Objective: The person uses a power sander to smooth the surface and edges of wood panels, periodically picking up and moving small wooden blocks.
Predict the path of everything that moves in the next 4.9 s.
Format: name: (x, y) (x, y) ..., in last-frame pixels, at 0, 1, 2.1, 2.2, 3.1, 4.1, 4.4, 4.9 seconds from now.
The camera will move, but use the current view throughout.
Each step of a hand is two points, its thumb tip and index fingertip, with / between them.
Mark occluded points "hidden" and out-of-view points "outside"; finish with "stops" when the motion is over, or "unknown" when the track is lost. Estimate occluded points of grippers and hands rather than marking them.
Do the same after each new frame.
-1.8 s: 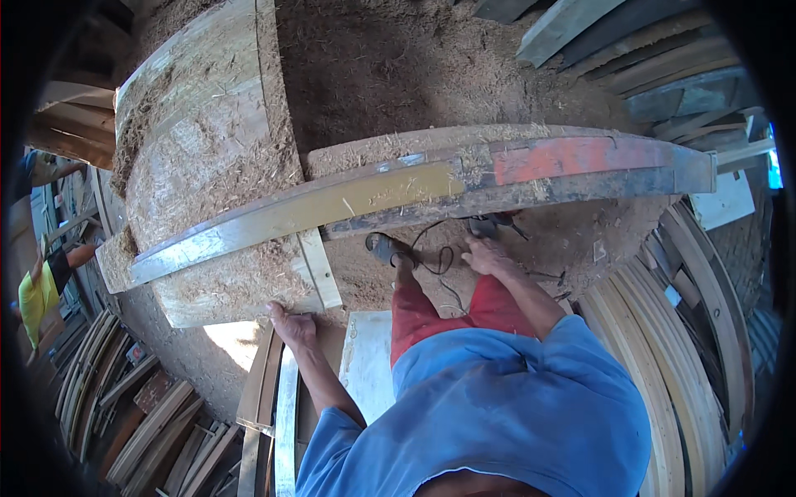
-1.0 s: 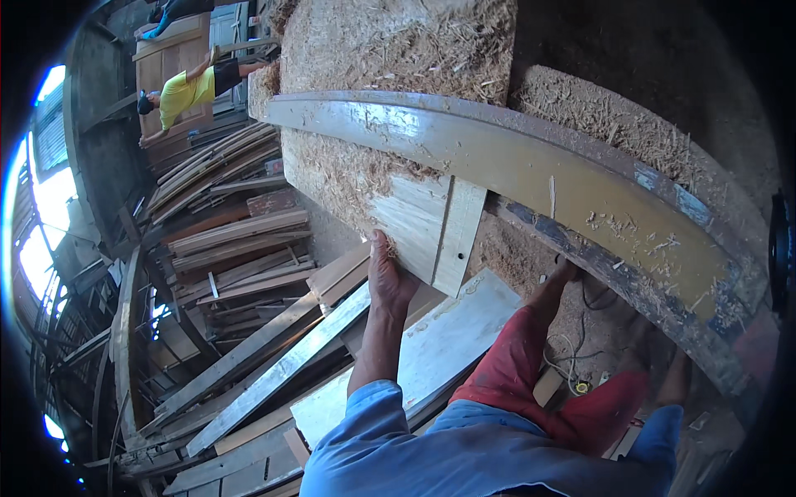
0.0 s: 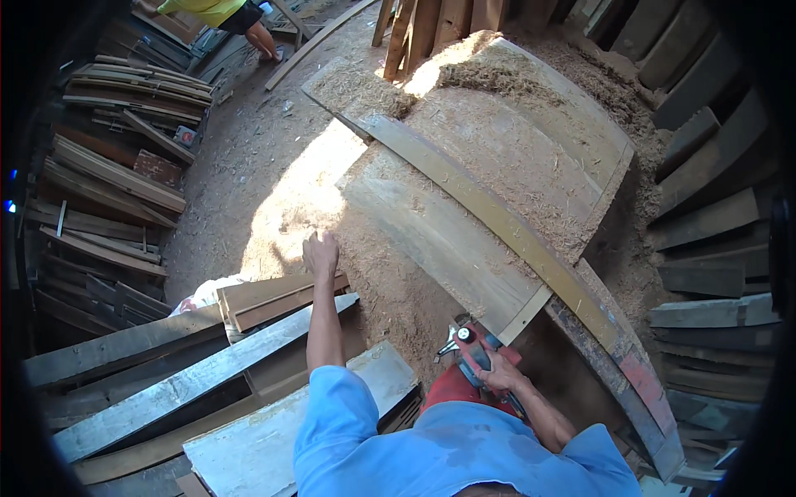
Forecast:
red and teal electric planer: (478, 355) (413, 256) (392, 239) (366, 219) (395, 241) (421, 263) (356, 202) (409, 246)
left hand: (329, 233)/(316, 233) (419, 281)/(399, 273) (396, 264)/(379, 255) (369, 244)/(358, 237) (397, 268)/(384, 255) (422, 296)/(402, 283) (356, 223)/(347, 214) (409, 280)/(390, 268)
right hand: (478, 376)/(481, 363) (410, 287)/(415, 271) (390, 265)/(400, 255) (361, 243)/(374, 236) (391, 268)/(403, 259) (418, 292)/(425, 279) (352, 224)/(360, 216) (404, 273)/(413, 263)

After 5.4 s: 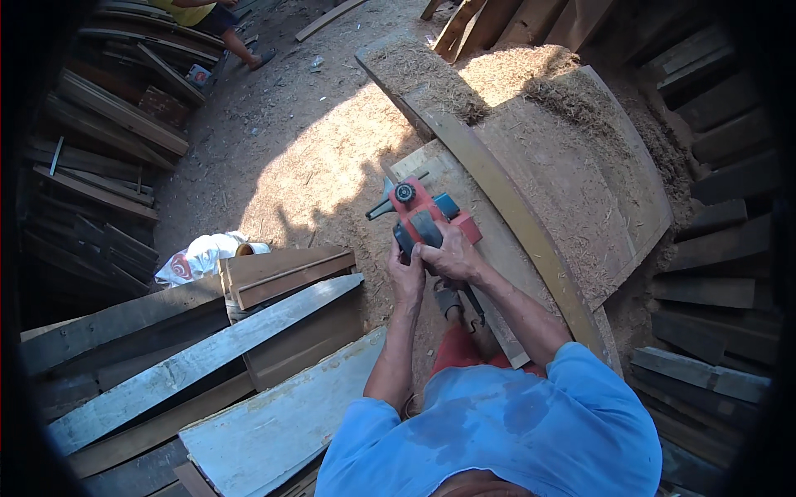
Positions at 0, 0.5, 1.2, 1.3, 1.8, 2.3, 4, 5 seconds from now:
red and teal electric planer: (424, 219) (436, 228) (401, 171) (404, 170) (439, 234) (422, 202) (399, 164) (648, 348)
left hand: (419, 242)/(407, 227) (429, 254)/(416, 236) (400, 188)/(391, 181) (403, 189)/(394, 182) (434, 259)/(415, 245) (417, 229)/(402, 217) (389, 184)/(382, 175) (544, 331)/(573, 315)
right hand: (420, 247)/(429, 238) (431, 260)/(439, 247) (396, 190)/(400, 186) (398, 187)/(398, 181) (432, 264)/(441, 254) (415, 230)/(422, 219) (394, 182)/(399, 175) (636, 362)/(635, 348)

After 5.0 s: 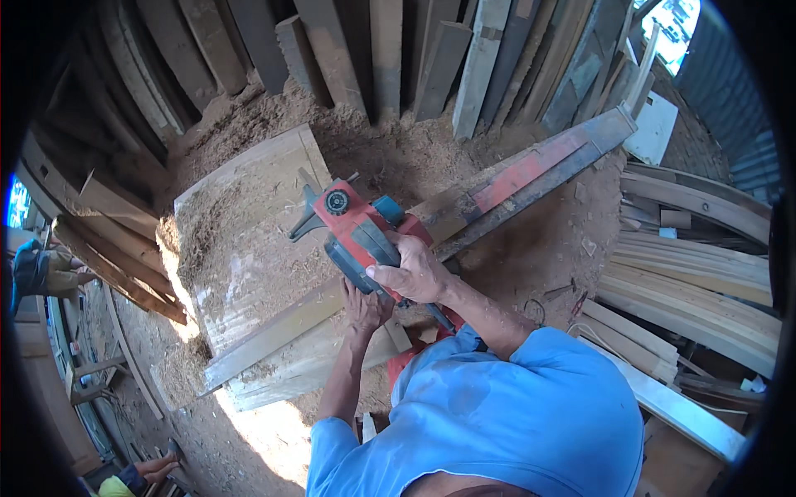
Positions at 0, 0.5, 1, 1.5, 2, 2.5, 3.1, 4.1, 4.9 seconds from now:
red and teal electric planer: (368, 239) (421, 179) (391, 230) (360, 288) (362, 313) (377, 365) (325, 370) (364, 353) (294, 389)
pale wood panel: (305, 367) (305, 367) (320, 370) (307, 360) (304, 361) (296, 385) stops
left hand: (391, 297)/(376, 268) (411, 266)/(387, 231) (368, 361)/(371, 355) (369, 337)/(377, 328) (377, 328)/(379, 323) (407, 372)/(396, 383) (348, 375)/(338, 384) (386, 358)/(373, 371) (306, 396)/(304, 391)
right hand: (372, 270)/(371, 252) (431, 205)/(425, 198) (409, 230)/(401, 224) (380, 292)/(378, 282) (381, 324)/(376, 312) (404, 368)/(387, 360) (344, 389)/(340, 377) (388, 367)/(379, 358) (308, 404)/(299, 396)

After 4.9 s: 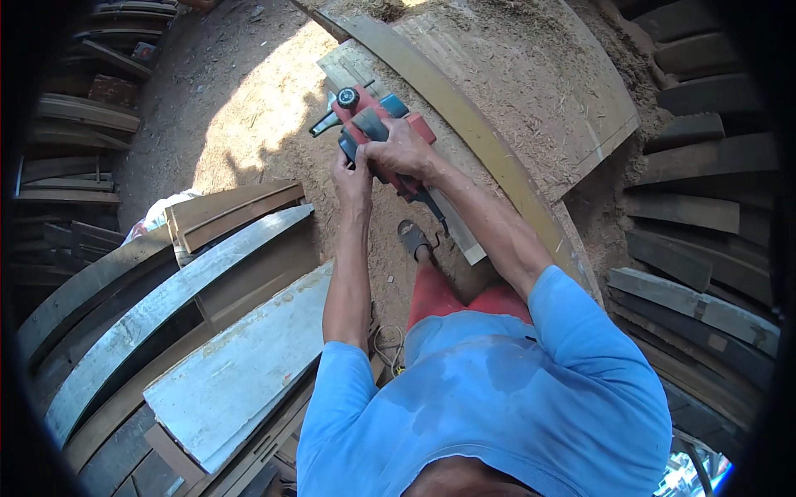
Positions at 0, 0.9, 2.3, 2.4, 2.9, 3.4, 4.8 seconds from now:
red and teal electric planer: (372, 129) (403, 175) (426, 207) (406, 180) (369, 118) (456, 254) (463, 261)
left hand: (362, 145)/(362, 140) (392, 200)/(382, 187) (415, 231)/(406, 216) (397, 201)/(391, 189) (357, 141)/(358, 139) (446, 273)/(429, 258) (450, 279)/(432, 260)
right hand: (365, 152)/(366, 137) (401, 208)/(410, 197) (427, 246)/(434, 230) (407, 212)/(413, 196) (358, 146)/(363, 139) (459, 289)/(462, 272) (464, 293)/(464, 271)

